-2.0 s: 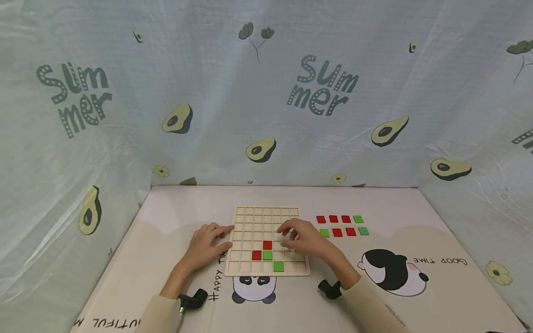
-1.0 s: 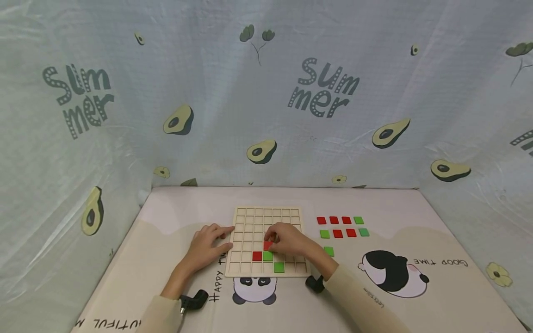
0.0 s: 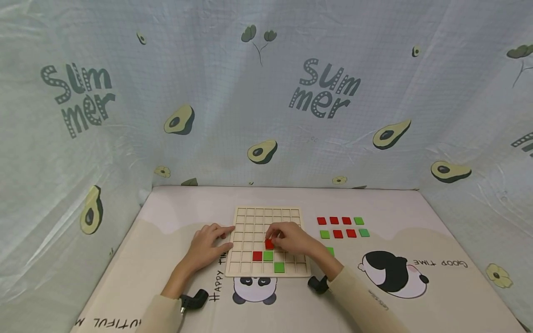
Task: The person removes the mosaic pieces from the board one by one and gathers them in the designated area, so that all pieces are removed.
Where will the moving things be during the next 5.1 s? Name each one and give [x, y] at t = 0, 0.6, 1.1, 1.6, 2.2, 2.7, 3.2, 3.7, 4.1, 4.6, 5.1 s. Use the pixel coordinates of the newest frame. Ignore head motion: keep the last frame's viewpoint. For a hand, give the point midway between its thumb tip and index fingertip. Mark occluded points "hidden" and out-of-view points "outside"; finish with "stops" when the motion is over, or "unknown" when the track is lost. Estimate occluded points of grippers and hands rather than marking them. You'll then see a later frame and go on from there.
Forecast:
red square mosaic tile: [270, 244] [301, 238] [335, 240] [346, 249] stops
right hand: [266, 239] [298, 235] [333, 237] [343, 246] [340, 251] [339, 252] [338, 252] [339, 252] [338, 252] [336, 246] [309, 239]

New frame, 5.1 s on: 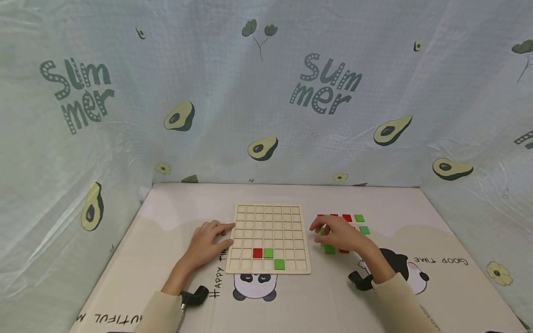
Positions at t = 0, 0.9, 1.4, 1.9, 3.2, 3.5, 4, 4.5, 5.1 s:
red square mosaic tile: [257, 253] [257, 253] [257, 253] [258, 253] [258, 253] [258, 252] [261, 248] [273, 241] [292, 236]
right hand: [310, 236] [258, 246] [253, 253] [254, 253] [253, 251] [253, 250] [257, 245] [270, 239] [290, 235]

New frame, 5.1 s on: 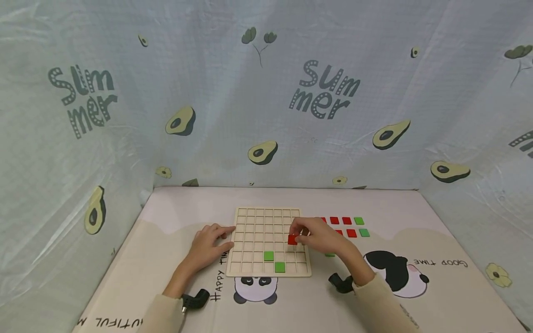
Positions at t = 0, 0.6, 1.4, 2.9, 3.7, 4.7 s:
red square mosaic tile: [292, 240] [316, 238] [342, 242] [359, 250] stops
right hand: [291, 238] [315, 237] [340, 239] [355, 252] stops

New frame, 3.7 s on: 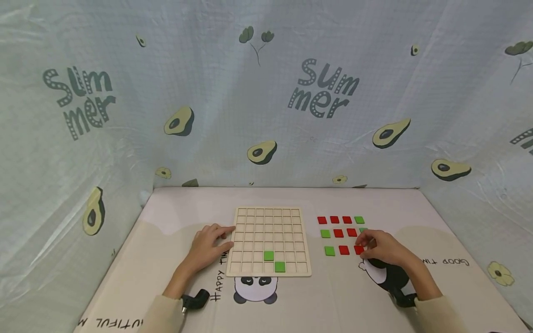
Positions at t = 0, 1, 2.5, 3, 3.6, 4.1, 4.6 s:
right hand: [354, 252] [354, 249] [344, 245] [308, 242] [272, 248] [266, 254] [265, 256]

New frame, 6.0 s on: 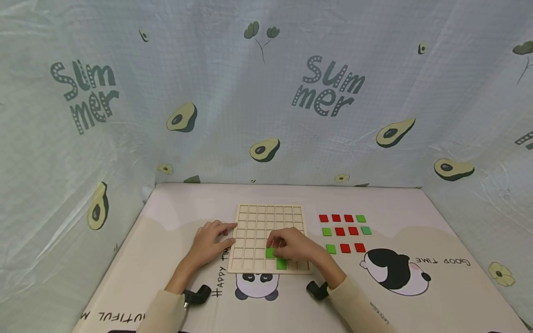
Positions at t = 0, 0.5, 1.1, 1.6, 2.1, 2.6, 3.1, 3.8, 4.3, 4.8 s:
green square mosaic tile: [271, 253] [272, 250] [291, 245] [315, 242] [335, 242] [355, 240] [369, 243] [374, 245] stops
right hand: [268, 250] [269, 247] [287, 243] [314, 239] [334, 238] [351, 238] [366, 240] [369, 243] [367, 245] [368, 247]

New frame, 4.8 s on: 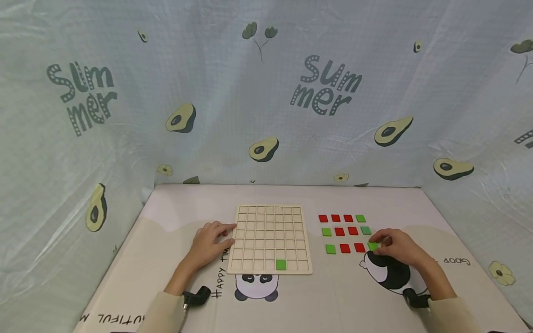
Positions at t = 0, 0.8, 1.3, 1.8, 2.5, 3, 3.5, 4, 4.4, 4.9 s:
right hand: [368, 247] [367, 247] [367, 245] [357, 240] [313, 243] [296, 249] [282, 256] [280, 261] [279, 265] [277, 266]

